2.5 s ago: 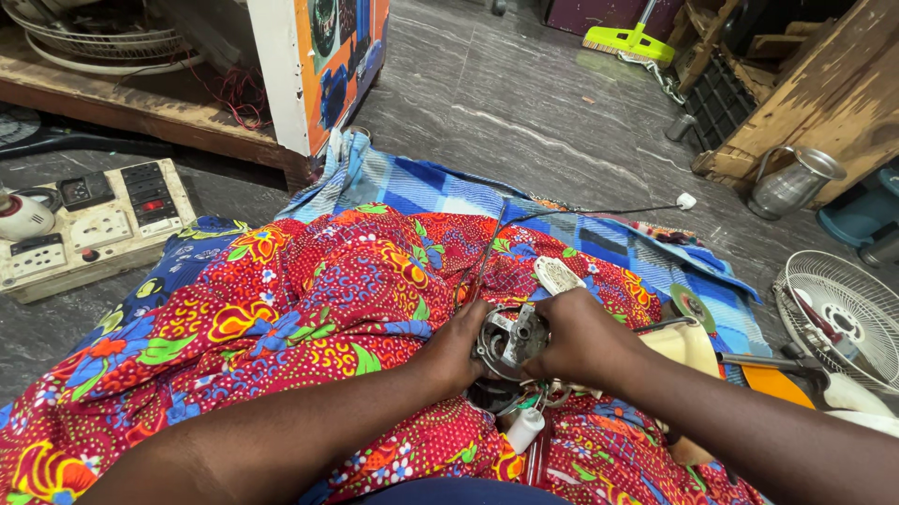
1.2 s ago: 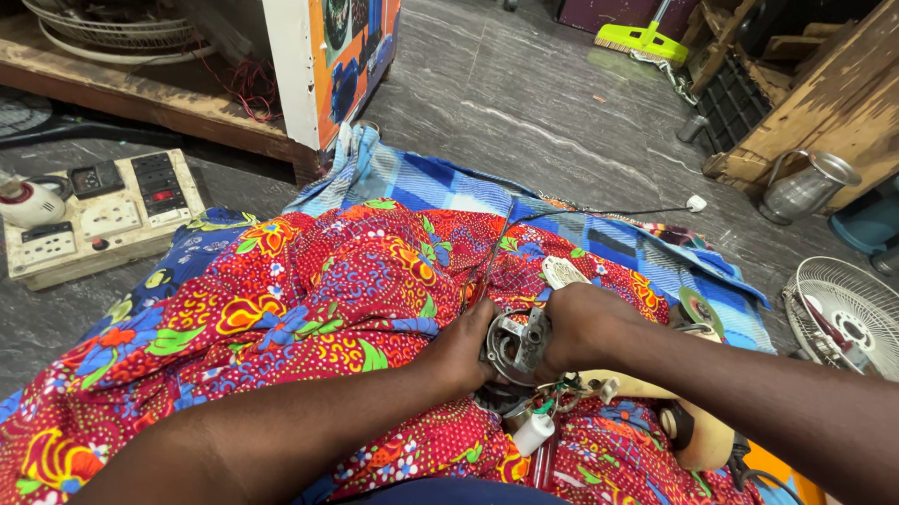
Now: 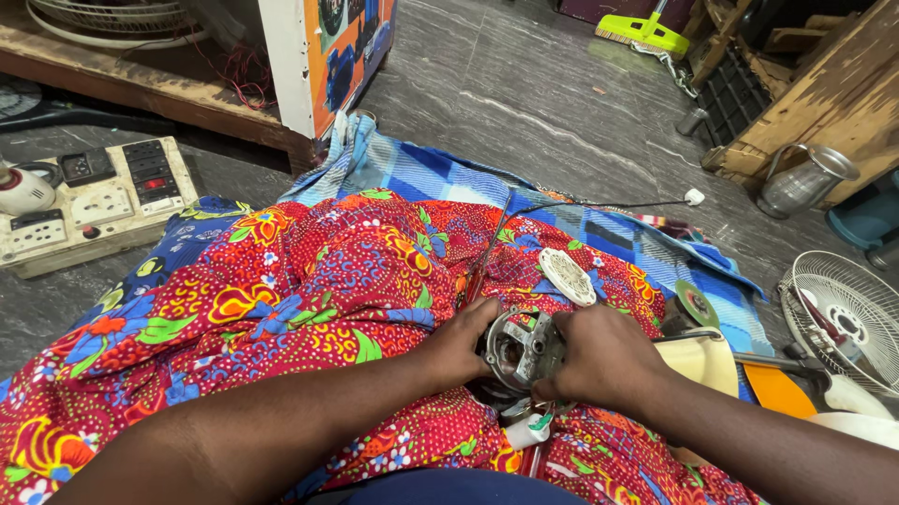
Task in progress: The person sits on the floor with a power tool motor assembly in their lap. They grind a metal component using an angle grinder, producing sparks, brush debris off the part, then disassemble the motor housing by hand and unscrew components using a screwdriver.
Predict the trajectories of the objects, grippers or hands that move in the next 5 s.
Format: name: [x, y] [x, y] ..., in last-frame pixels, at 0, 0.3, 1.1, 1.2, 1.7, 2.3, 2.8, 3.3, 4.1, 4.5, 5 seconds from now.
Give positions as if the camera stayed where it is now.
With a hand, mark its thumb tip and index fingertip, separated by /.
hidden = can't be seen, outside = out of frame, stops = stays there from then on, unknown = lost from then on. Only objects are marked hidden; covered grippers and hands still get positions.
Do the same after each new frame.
left hand: [508, 372]/[503, 324] [500, 371]/[498, 327] [510, 359]/[512, 322] [511, 360]/[514, 323] [505, 375]/[504, 309] [499, 393]/[500, 306] [494, 405]/[510, 304] [495, 410]/[508, 313] [497, 409]/[498, 307] [502, 411]/[504, 307] [499, 401]/[501, 317]
right hand: [544, 397]/[567, 354] [542, 390]/[566, 360] [543, 388]/[568, 364] [544, 390]/[570, 367] [538, 396]/[561, 362] [547, 385]/[565, 288] [523, 390]/[546, 332] [526, 385]/[547, 339] [518, 387]/[541, 335] [528, 387]/[553, 338] [520, 389]/[548, 340]

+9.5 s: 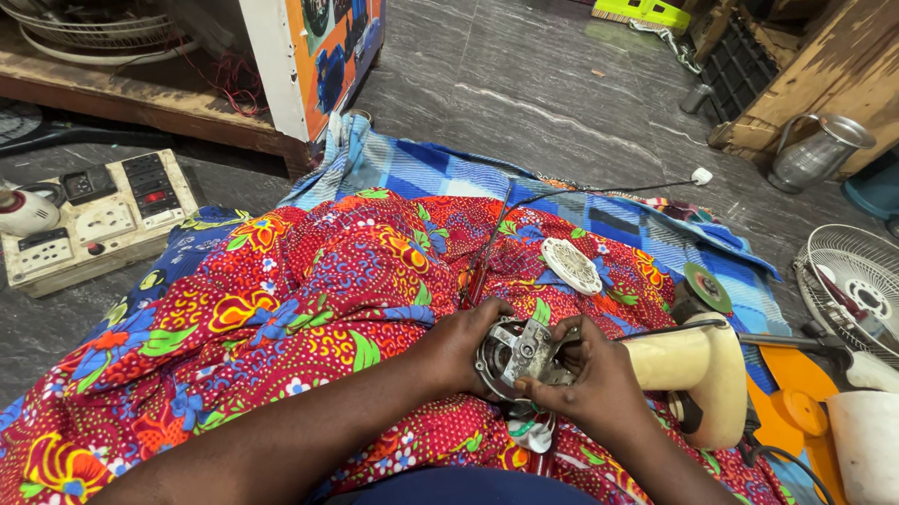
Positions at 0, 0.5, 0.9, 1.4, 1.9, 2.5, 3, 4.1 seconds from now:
metal motor assembly with cream plastic housing: [521, 356] [517, 359] [518, 351] stops
red-handled screwdriver: [541, 462] [541, 462] [541, 462] [541, 462] [541, 462] [534, 447] [684, 405] [616, 279]
left hand: [503, 400]/[510, 313] [495, 409]/[502, 320] [504, 406]/[513, 318] [505, 401]/[506, 315] [506, 399]/[498, 316] [505, 388]/[512, 295] [507, 385]/[514, 298] [507, 394]/[524, 307]
right hand: [527, 383]/[553, 340] [522, 391]/[540, 338] [526, 387]/[535, 326] [725, 463]/[743, 455] [728, 475]/[736, 471] [521, 445]/[536, 412] [714, 453]/[716, 428] [608, 291]/[604, 262]

